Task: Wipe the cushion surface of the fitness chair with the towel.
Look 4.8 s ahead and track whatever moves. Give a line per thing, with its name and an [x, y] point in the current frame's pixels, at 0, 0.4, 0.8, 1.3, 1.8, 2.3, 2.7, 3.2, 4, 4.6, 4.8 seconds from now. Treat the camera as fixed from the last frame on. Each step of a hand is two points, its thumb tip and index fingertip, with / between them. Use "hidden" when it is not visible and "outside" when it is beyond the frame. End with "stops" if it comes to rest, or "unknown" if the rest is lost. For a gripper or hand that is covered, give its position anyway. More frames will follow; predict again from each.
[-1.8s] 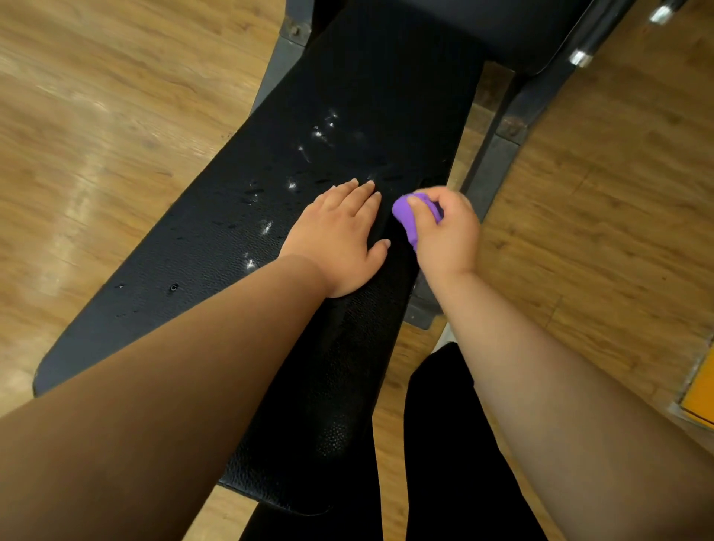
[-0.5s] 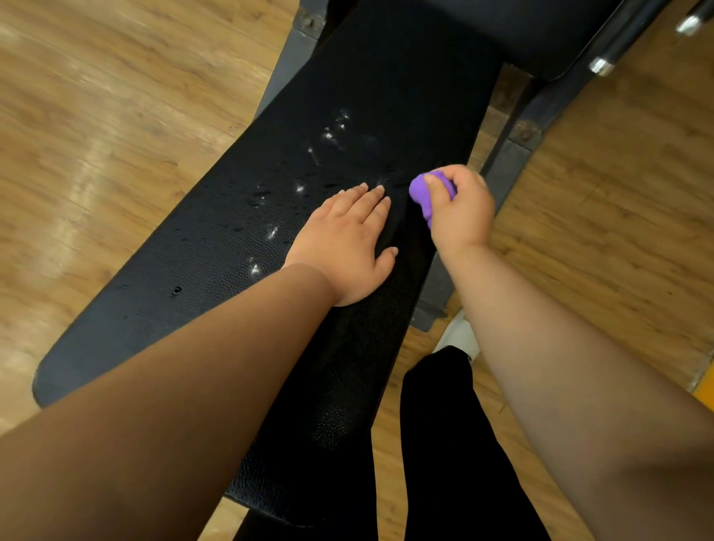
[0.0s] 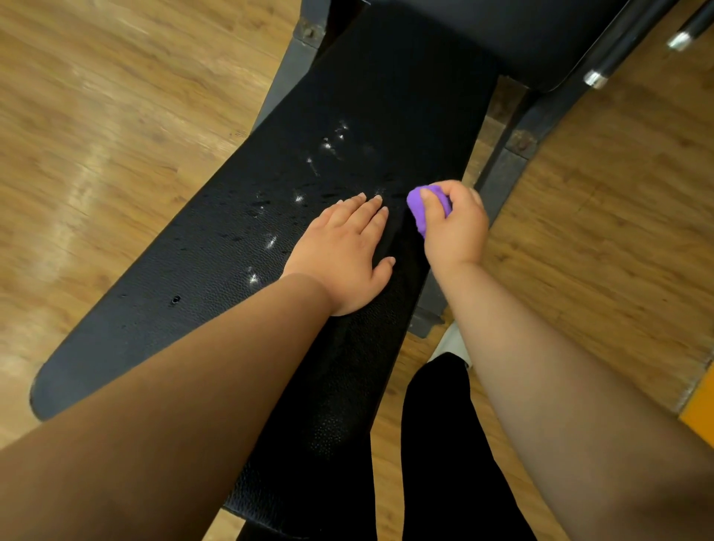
small purple towel: [426, 205] [428, 210] [427, 214] [423, 231] [435, 214] [434, 225] [435, 214] [438, 213] [429, 208] [438, 191] [446, 179]
left hand: [394, 249]/[387, 193] [394, 249]/[387, 193] [393, 250]/[386, 194] [393, 251]/[385, 196] [394, 251]/[386, 198] [404, 229]/[396, 176] [406, 226]/[398, 172] [409, 222]/[400, 169] [410, 222]/[400, 168] [432, 213]/[415, 156] [429, 212]/[415, 157]
right hand: [431, 190]/[427, 194] [433, 194]/[427, 197] [430, 196]/[424, 191] [414, 219]/[410, 212] [430, 198]/[426, 194] [429, 212]/[420, 208] [430, 202]/[423, 196] [429, 202]/[424, 198] [420, 199]/[418, 199] [424, 186]/[422, 185] [432, 171]/[431, 172]

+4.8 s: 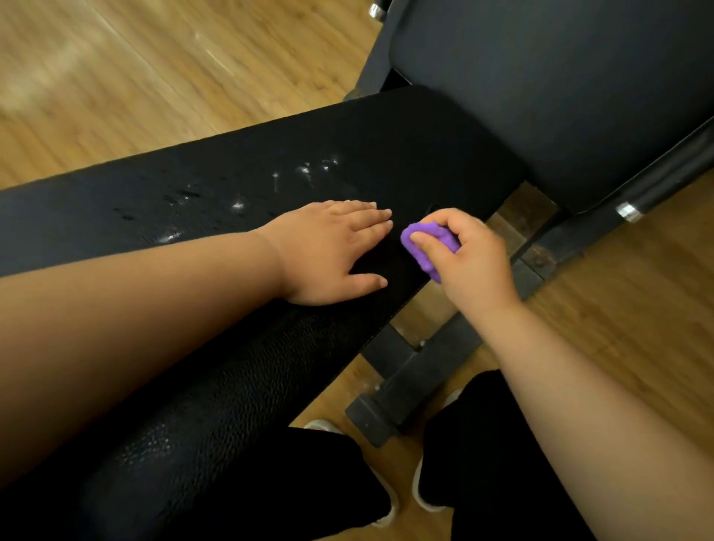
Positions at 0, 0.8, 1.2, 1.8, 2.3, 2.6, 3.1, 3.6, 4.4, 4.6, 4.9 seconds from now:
small purple towel: [427, 245] [414, 266] [415, 280] [426, 256] [429, 264] [423, 267] [442, 241] [428, 252] [447, 241] [455, 225] [467, 225]
left hand: [391, 274]/[398, 209] [391, 291]/[401, 227] [395, 294]/[395, 226] [388, 285]/[399, 224] [391, 288]/[399, 224] [390, 282]/[403, 224] [399, 290]/[404, 226] [402, 292]/[406, 226] [419, 269]/[422, 210] stops
right hand: [413, 230]/[411, 232] [395, 253]/[397, 256] [393, 271]/[392, 269] [402, 247]/[403, 247] [410, 250]/[411, 250] [404, 256]/[404, 257] [424, 227]/[424, 226] [413, 241]/[412, 243] [428, 231]/[429, 231] [436, 216]/[437, 215] [450, 209]/[451, 213]

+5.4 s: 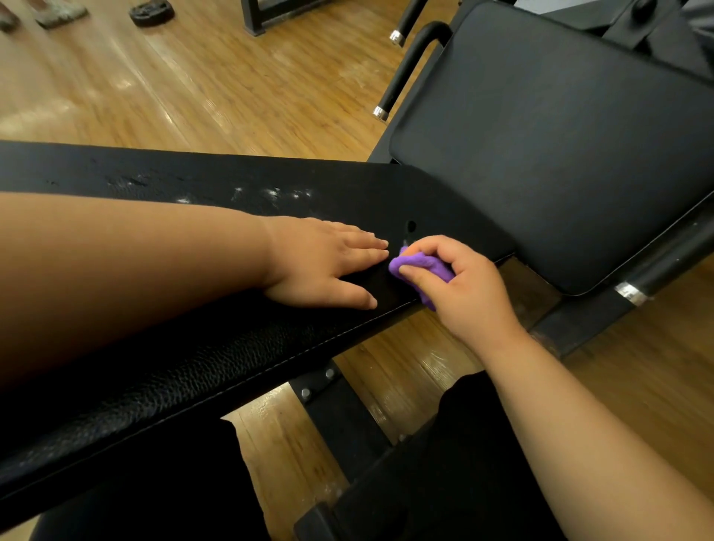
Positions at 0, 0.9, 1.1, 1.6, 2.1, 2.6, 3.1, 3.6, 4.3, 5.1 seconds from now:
small purple towel: [419, 273] [451, 259] [454, 262] [444, 260] [445, 263] [449, 259] [448, 272] [472, 257] [470, 255] [484, 250]
left hand: [374, 295]/[391, 244] [412, 301]/[406, 240] [413, 311]/[406, 238] [413, 305]/[408, 239] [413, 307]/[409, 238] [413, 283]/[407, 238] [416, 282]/[409, 238] [419, 277]/[413, 237] [417, 279]/[414, 237] [437, 265]/[436, 228]
right hand: [399, 263]/[399, 257] [431, 247]/[429, 245] [435, 247]/[437, 245] [422, 253]/[424, 247] [426, 250]/[426, 244] [429, 245]/[428, 243] [430, 261]/[431, 255] [457, 241]/[454, 240] [460, 239]/[453, 237] [475, 234]/[468, 233]

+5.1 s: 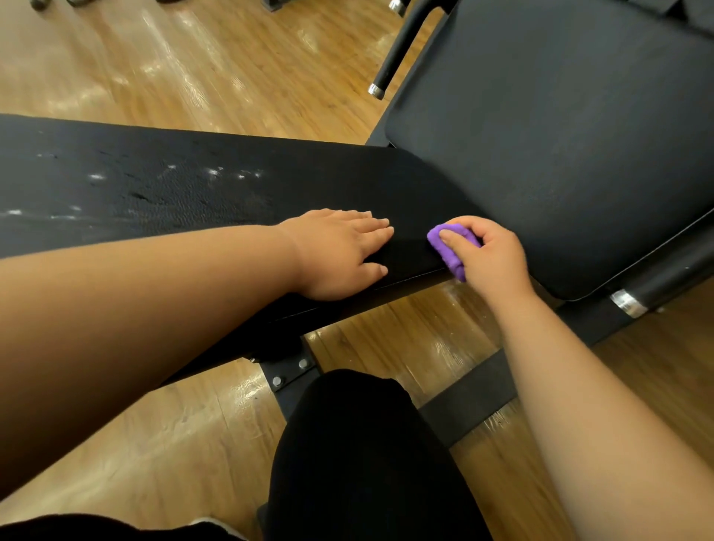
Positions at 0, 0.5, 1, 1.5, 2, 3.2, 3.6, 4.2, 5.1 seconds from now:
small purple towel: [452, 245] [441, 244] [426, 255] [469, 245] [463, 240] [478, 235] [480, 234] [475, 242] [489, 233]
left hand: [388, 260]/[397, 219] [391, 260]/[397, 221] [392, 259]/[398, 222] [391, 260]/[398, 222] [391, 262]/[398, 224] [424, 250]/[423, 217] [421, 251]/[423, 218] [421, 250]/[423, 219] [428, 243]/[425, 213]
right hand: [443, 228]/[435, 225] [430, 229]/[423, 227] [417, 239]/[412, 236] [460, 226]/[454, 225] [456, 227]/[449, 227] [471, 222]/[466, 221] [475, 222]/[470, 220] [470, 228]/[464, 226] [486, 221]/[481, 219]

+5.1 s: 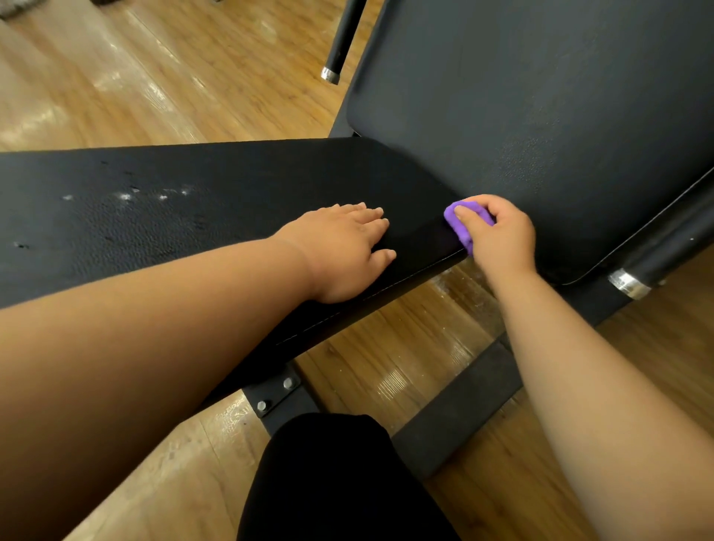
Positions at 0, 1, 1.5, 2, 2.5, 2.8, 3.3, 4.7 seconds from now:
small purple towel: [467, 222] [459, 202] [450, 206] [452, 201] [455, 191] [452, 194] [452, 192] [432, 206]
right hand: [462, 209]/[456, 208] [454, 195]/[455, 198] [443, 201]/[444, 202] [448, 193]/[448, 192] [450, 188]/[448, 184] [447, 187]/[443, 184] [447, 189]/[445, 185] [424, 195]/[426, 198]

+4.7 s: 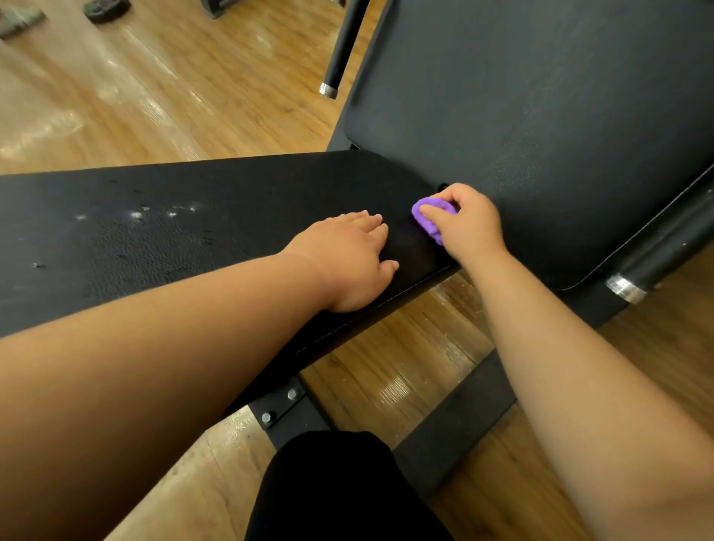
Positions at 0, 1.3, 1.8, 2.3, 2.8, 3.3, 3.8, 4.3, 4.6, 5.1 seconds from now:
small purple towel: [433, 216] [393, 226] [379, 240] [376, 236] [399, 224] [364, 237] [350, 248] [318, 262] [315, 257] [292, 272]
left hand: [398, 254]/[388, 214] [327, 247]/[329, 204] [326, 247]/[328, 204] [327, 248]/[329, 205] [327, 247]/[329, 205] [327, 249]/[329, 206] [319, 253]/[330, 210] [286, 258]/[305, 210] [281, 252]/[302, 209] [278, 249]/[303, 211]
right hand: [425, 206]/[426, 209] [387, 219]/[384, 212] [369, 235]/[367, 226] [369, 229]/[365, 220] [392, 219]/[387, 213] [356, 231]/[353, 220] [339, 240]/[338, 228] [310, 253]/[302, 244] [307, 252]/[296, 233] [284, 269]/[273, 248]

